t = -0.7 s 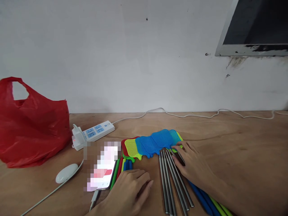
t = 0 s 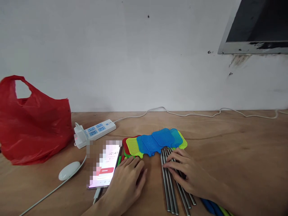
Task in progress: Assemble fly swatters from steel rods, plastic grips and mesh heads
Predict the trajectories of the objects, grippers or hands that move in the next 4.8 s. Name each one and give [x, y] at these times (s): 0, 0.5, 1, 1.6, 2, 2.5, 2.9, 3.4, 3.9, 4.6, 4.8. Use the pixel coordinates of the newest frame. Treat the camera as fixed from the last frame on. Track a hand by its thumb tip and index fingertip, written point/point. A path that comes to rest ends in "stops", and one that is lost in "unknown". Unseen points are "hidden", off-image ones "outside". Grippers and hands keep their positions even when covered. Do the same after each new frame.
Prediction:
blue mesh swatter head: [151, 144] [151, 144] [152, 143] [153, 143] [147, 144] [165, 149] [171, 144] [171, 144] [176, 148] [171, 150] [171, 150]
blue mesh swatter head: [141, 144] [141, 144] [141, 144] [139, 141] [134, 142] [142, 147] stops
blue plastic grip: [132, 164] [132, 164] [132, 164] [132, 164] [132, 164] [132, 164] [132, 164] [132, 164] [135, 172] [137, 170] [136, 170]
bunch of steel rods: [179, 182] [179, 182] [179, 182] [179, 182] [179, 182] [179, 182] [179, 182] [179, 182] [179, 182] [179, 182] [180, 193]
left hand: [143, 168]/[143, 175] [152, 176]/[154, 161] [157, 169]/[159, 154] [153, 166]/[154, 154] [148, 167]/[151, 155] [156, 183]/[166, 161] [145, 163]/[146, 165] [133, 158]/[129, 161] [137, 163]/[138, 161] [145, 164]/[148, 166] [144, 163]/[147, 164]
right hand: [172, 169]/[163, 170] [174, 165]/[163, 165] [176, 162]/[167, 160] [174, 161]/[165, 159] [174, 162]/[166, 159] [175, 149]/[171, 142] [178, 148]/[182, 132] [178, 146]/[178, 141] [182, 141]/[181, 134] [177, 179]/[159, 178] [176, 179]/[161, 184]

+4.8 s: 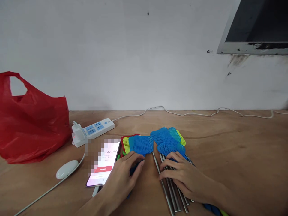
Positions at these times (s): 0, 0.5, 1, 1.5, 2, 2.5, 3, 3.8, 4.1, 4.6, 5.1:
blue plastic grip: [135, 168] [136, 167] [136, 166] [143, 171] [143, 173] [144, 173] [143, 173] [141, 169] [142, 171] [143, 173] [144, 177]
steel rod: [162, 183] [165, 182] [169, 172] [183, 149] [175, 157] [170, 161] [162, 162] [159, 154] [162, 157] [163, 160] [166, 164]
bunch of steel rods: [179, 190] [177, 182] [184, 182] stops
left hand: [142, 161]/[146, 162] [140, 163]/[141, 169] [142, 163]/[140, 172] [149, 171]/[149, 175] [150, 173]/[147, 178] [151, 174]/[149, 178] [151, 173]/[149, 177] [148, 169]/[149, 173] [150, 170]/[149, 173] [150, 171]/[149, 176] [152, 175]/[151, 179]
right hand: [174, 177]/[160, 182] [165, 183]/[168, 180] [171, 172]/[173, 174] [179, 146]/[178, 148] [179, 147]/[173, 155] [174, 154]/[170, 154] [175, 151]/[174, 156] [180, 150]/[177, 145] [176, 150]/[178, 141] [176, 149]/[176, 142] [174, 153]/[175, 143]

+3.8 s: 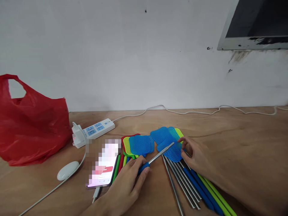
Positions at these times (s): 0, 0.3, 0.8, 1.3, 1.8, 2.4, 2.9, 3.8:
blue mesh swatter head: [171, 149] [171, 149] [171, 149] [171, 152] [180, 137] [182, 136] [189, 140] [187, 140]
blue plastic grip: [141, 170] [143, 171] [143, 173] [144, 177] [143, 175] [143, 172] [141, 171] [140, 170]
steel rod: [160, 154] [162, 157] [163, 160] [166, 164] [165, 161] [162, 159] [158, 157] [158, 157]
left hand: [149, 169]/[149, 173] [150, 170]/[149, 174] [150, 172]/[149, 176] [153, 175]/[152, 180] [152, 173]/[151, 176] [150, 171]/[149, 175] [147, 169]/[147, 174] [146, 168]/[147, 170]
right hand: [181, 149]/[178, 144] [177, 149]/[179, 140] [177, 149]/[177, 141] [175, 152]/[176, 142] [185, 137]/[190, 139] [181, 141]/[182, 143] [179, 148]/[182, 150] [186, 136]/[186, 129]

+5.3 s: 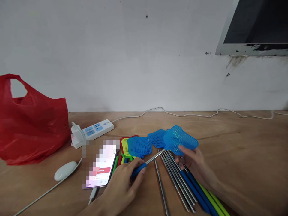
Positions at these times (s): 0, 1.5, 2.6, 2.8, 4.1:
blue mesh swatter head: [180, 141] [171, 137] [182, 131] [179, 134] [193, 137]
blue plastic grip: [137, 170] [221, 200] [211, 188] [212, 189] hidden
steel rod: [154, 157] hidden hidden hidden [198, 154]
bunch of blue and green fly swatters: [187, 169] [184, 166] [190, 166] [190, 166] [189, 163]
left hand: [145, 170]/[146, 171] [150, 179]/[151, 184] [150, 181]/[150, 188] [150, 181]/[150, 188] [153, 197]/[167, 188]
right hand: [179, 147]/[176, 148] [177, 156]/[177, 141] [185, 147]/[184, 137] [184, 146]/[183, 139] [174, 158]/[178, 164]

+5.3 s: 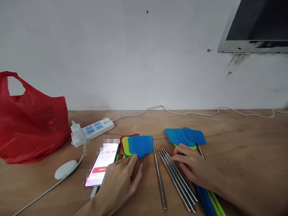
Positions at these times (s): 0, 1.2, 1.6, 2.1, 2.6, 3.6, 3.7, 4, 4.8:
blue plastic grip: hidden [145, 179] [144, 178] [146, 181] [147, 182] [151, 185] [152, 185] [152, 183] [150, 181]
steel rod: [160, 178] [160, 178] [162, 178] [176, 183] [176, 180] [179, 179] [179, 179] [179, 169] [177, 154]
bunch of steel rods: [179, 180] [186, 186] [190, 185] stops
left hand: [137, 164]/[136, 170] [144, 180]/[139, 187] [145, 179]/[140, 185] [146, 182]/[141, 186] [147, 183]/[143, 188] [152, 186]/[147, 190] [151, 186]/[148, 191] [153, 186]/[149, 189] [151, 181]/[150, 185]
right hand: [180, 161]/[168, 166] [176, 170]/[161, 168] [180, 172]/[159, 172] [170, 175]/[172, 178] [174, 171]/[166, 165] [176, 169]/[170, 163] [177, 170]/[170, 163] [176, 161]/[173, 146] [185, 140]/[183, 146]

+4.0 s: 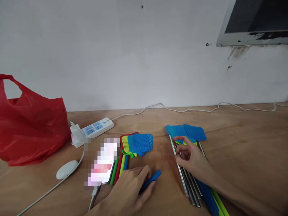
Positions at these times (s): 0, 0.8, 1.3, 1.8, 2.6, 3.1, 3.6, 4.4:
blue mesh swatter head: [140, 143] [140, 143] [140, 143] [140, 143] [143, 154] [147, 155] [148, 156] [144, 147]
blue plastic grip: [150, 181] [150, 177] [152, 178] [154, 179] [193, 191] [201, 193] [206, 192] [222, 199]
steel rod: [179, 166] [176, 151] [172, 155] [173, 155] [183, 153] [181, 156] [182, 157] [180, 168]
left hand: [153, 183]/[149, 186] [151, 179]/[150, 182] [152, 180]/[151, 182] [151, 175]/[151, 181] [137, 164]/[145, 155] [146, 167]/[141, 148] [139, 157]/[140, 145] [136, 148]/[136, 142]
right hand: [175, 158]/[172, 143] [183, 137]/[181, 143] [175, 147]/[170, 153] [175, 147]/[171, 154] [178, 140]/[173, 148] [174, 143]/[170, 149] [174, 144]/[168, 152] [169, 158]/[167, 172]

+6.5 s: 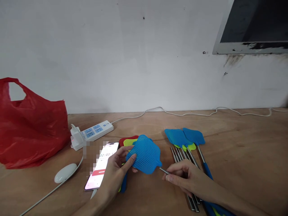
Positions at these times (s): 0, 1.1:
blue plastic grip: [223, 210] [220, 203]
right hand: [163, 175]/[164, 185] [168, 165]/[165, 181]

